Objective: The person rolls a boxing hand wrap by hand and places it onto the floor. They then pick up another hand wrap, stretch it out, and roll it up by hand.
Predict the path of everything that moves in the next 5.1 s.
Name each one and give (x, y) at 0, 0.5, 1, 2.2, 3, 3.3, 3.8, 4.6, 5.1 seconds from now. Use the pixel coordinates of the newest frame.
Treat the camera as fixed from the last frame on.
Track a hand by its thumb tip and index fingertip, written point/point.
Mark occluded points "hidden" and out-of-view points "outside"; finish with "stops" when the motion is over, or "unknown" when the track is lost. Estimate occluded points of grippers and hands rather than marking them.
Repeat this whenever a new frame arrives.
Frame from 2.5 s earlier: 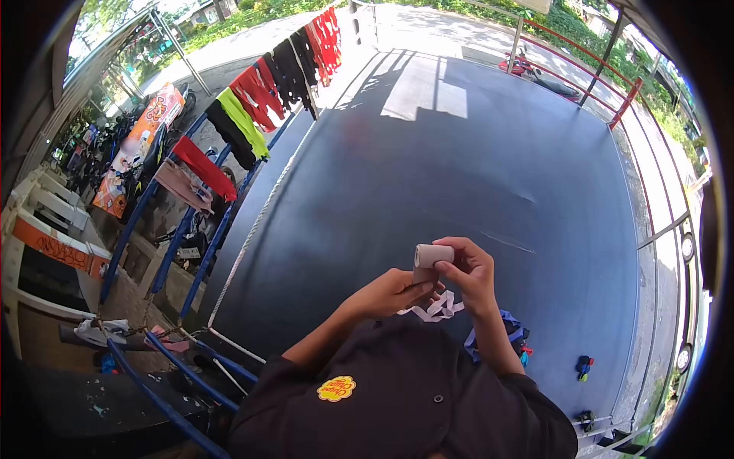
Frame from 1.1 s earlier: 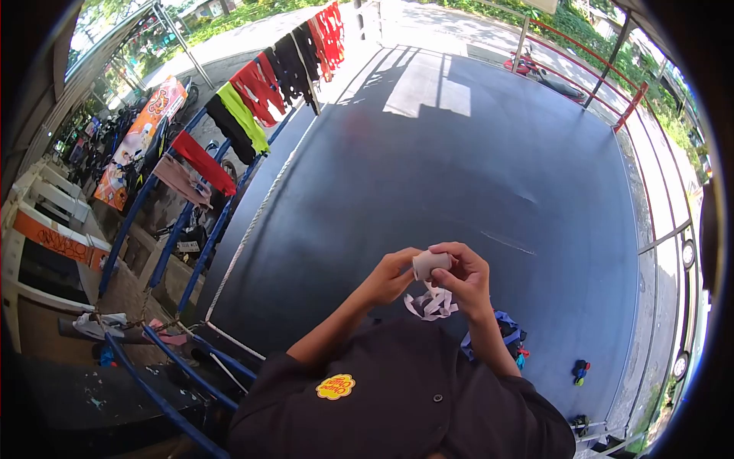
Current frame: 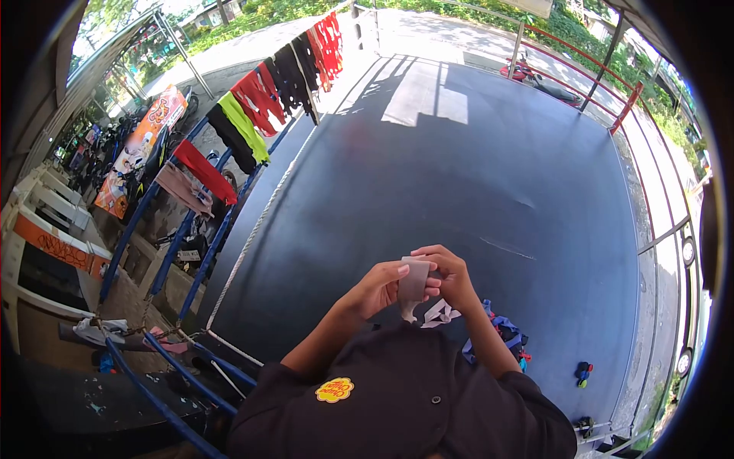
pale pink boxing hand wrap: (414, 279) (421, 268) (417, 258) (419, 271) (412, 276) (418, 279) (417, 283) (433, 280) (433, 277)
left hand: (406, 263)/(433, 268) (384, 275)/(382, 269) (412, 264)/(419, 256) (421, 286)/(417, 256) (422, 296)/(414, 263) (411, 298)/(405, 260) (413, 303)/(409, 269) (431, 292)/(435, 276) (429, 286)/(438, 268)
right hand: (422, 279)/(416, 260) (426, 279)/(432, 239) (420, 265)/(421, 244) (424, 276)/(429, 254) (409, 287)/(419, 264) (441, 281)/(436, 253) (428, 284)/(419, 263) (432, 300)/(419, 298) (441, 282)/(419, 281)

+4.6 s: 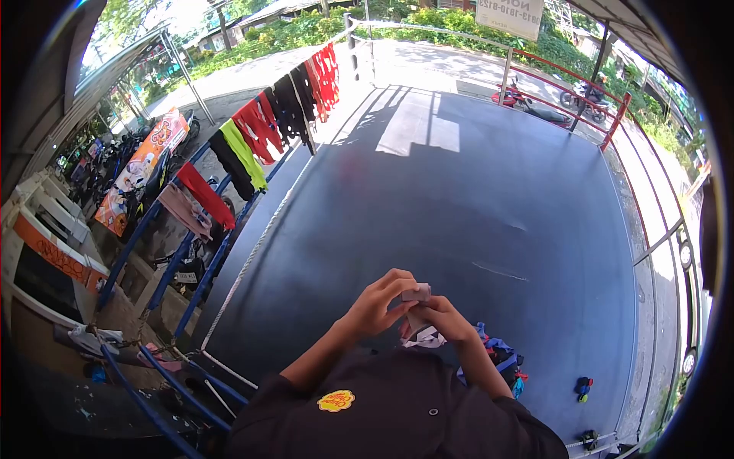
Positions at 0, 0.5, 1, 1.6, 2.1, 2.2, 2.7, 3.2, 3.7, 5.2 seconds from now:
pale pink boxing hand wrap: (416, 294) (415, 290) (405, 281) (405, 283) (370, 274) (366, 275) (364, 277) (379, 288) (391, 298) (319, 229)
left hand: (414, 304)/(416, 288) (412, 298)/(419, 280) (402, 288)/(408, 265) (390, 290)/(404, 269) (371, 282)/(366, 259) (366, 282)/(361, 260) (366, 288)/(360, 265) (375, 304)/(381, 284) (384, 301)/(389, 275) (313, 236)/(311, 219)
right hand: (417, 314)/(405, 312) (422, 294)/(403, 296) (410, 280)/(398, 270) (410, 273)/(396, 273) (387, 284)/(372, 279) (386, 284)/(372, 281) (377, 299)/(364, 296) (391, 293)/(373, 295) (395, 289)/(379, 292) (328, 229)/(323, 233)

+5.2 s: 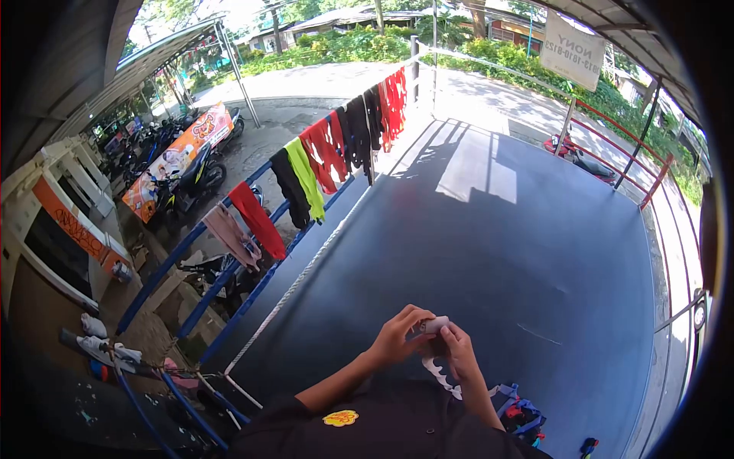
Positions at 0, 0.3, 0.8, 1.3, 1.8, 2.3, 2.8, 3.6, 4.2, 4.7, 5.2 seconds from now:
pale pink boxing hand wrap: (435, 326) (413, 316) (388, 306) (407, 317) (388, 303) (408, 313) (416, 314) (440, 315) (471, 322) (526, 341) (540, 333)
left hand: (430, 336)/(433, 318) (406, 328)/(408, 310) (390, 316)/(384, 298) (402, 323)/(404, 305) (386, 315)/(383, 292) (400, 319)/(404, 301) (423, 318)/(423, 297) (445, 328)/(449, 295) (485, 328)/(484, 310) (535, 347)/(537, 328) (544, 342)/(546, 322)
right hand: (444, 326)/(432, 325) (422, 313)/(408, 314) (394, 318)/(384, 320) (413, 313)/(400, 311) (393, 311)/(385, 305) (408, 323)/(406, 313) (414, 314)/(424, 315) (429, 328)/(439, 318) (466, 343)/(460, 340) (522, 359)/(512, 353) (545, 344)/(542, 324)

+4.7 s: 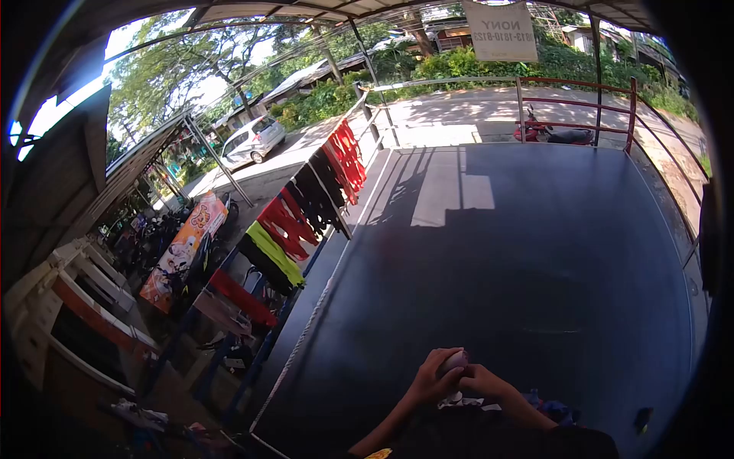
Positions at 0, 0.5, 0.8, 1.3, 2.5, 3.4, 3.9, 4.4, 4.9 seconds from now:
pale pink boxing hand wrap: (454, 363) (459, 353) (464, 357) (448, 367) (455, 355) (482, 344) (481, 356) (479, 350) (480, 348)
left hand: (460, 368)/(459, 347) (465, 362)/(462, 341) (471, 367)/(467, 339) (443, 364)/(448, 357) (452, 364)/(443, 347) (473, 364)/(466, 336) (483, 369)/(480, 335) (483, 369)/(466, 330) (478, 363)/(462, 329)
right hand: (459, 381)/(450, 375) (471, 363)/(468, 341) (472, 359)/(470, 348) (455, 377)/(456, 356) (466, 362)/(456, 357) (498, 343)/(500, 328) (487, 356)/(480, 340) (487, 346)/(479, 331) (496, 347)/(490, 332)

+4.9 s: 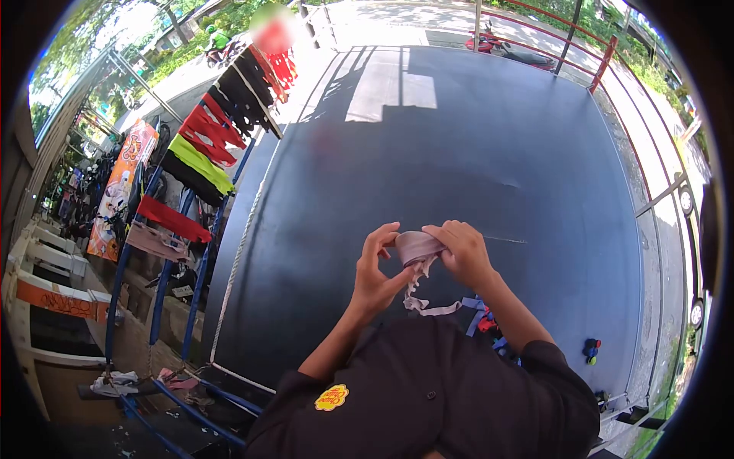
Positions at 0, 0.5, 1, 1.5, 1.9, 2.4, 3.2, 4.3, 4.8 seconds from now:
pale pink boxing hand wrap: (417, 248) (411, 250) (421, 265) (422, 237) (411, 243) (398, 277) (405, 287) (408, 247) (403, 260)
left hand: (416, 266)/(394, 224) (405, 259)/(406, 237) (413, 282)/(418, 275) (416, 286)/(430, 290) (412, 293)/(430, 289) (375, 266)/(410, 261) (399, 289)/(406, 262) (412, 287)/(430, 284) (350, 229)/(387, 221)
right hand: (437, 247)/(428, 229) (416, 267)/(405, 263) (440, 244)/(397, 253) (417, 250)/(403, 211) (414, 243)/(397, 223) (413, 288)/(391, 263) (408, 304)/(405, 278) (417, 251)/(406, 227) (418, 277)/(420, 233)

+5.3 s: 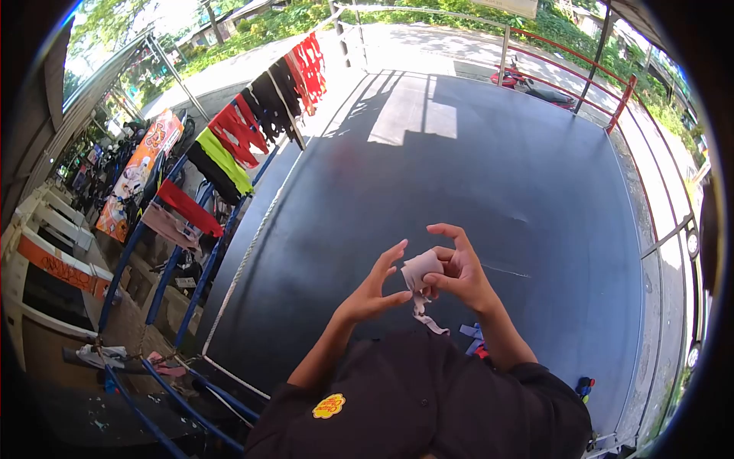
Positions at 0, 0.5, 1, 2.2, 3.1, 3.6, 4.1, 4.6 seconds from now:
pale pink boxing hand wrap: (422, 272) (420, 272) (430, 261) (390, 264) (364, 246) (320, 225) (285, 239) (316, 239)
left hand: (408, 280)/(408, 259) (381, 237)/(381, 227) (422, 270)/(421, 257) (335, 274)/(404, 249) (358, 268)/(368, 235) (319, 272)/(338, 236) (289, 258)/(287, 223) (294, 273)/(311, 282)
right hand: (425, 280)/(432, 230) (426, 272)/(433, 229) (430, 268)/(428, 241) (411, 259)/(398, 230) (358, 254)/(358, 216) (307, 239)/(309, 208) (276, 250)/(289, 223) (324, 250)/(324, 227)

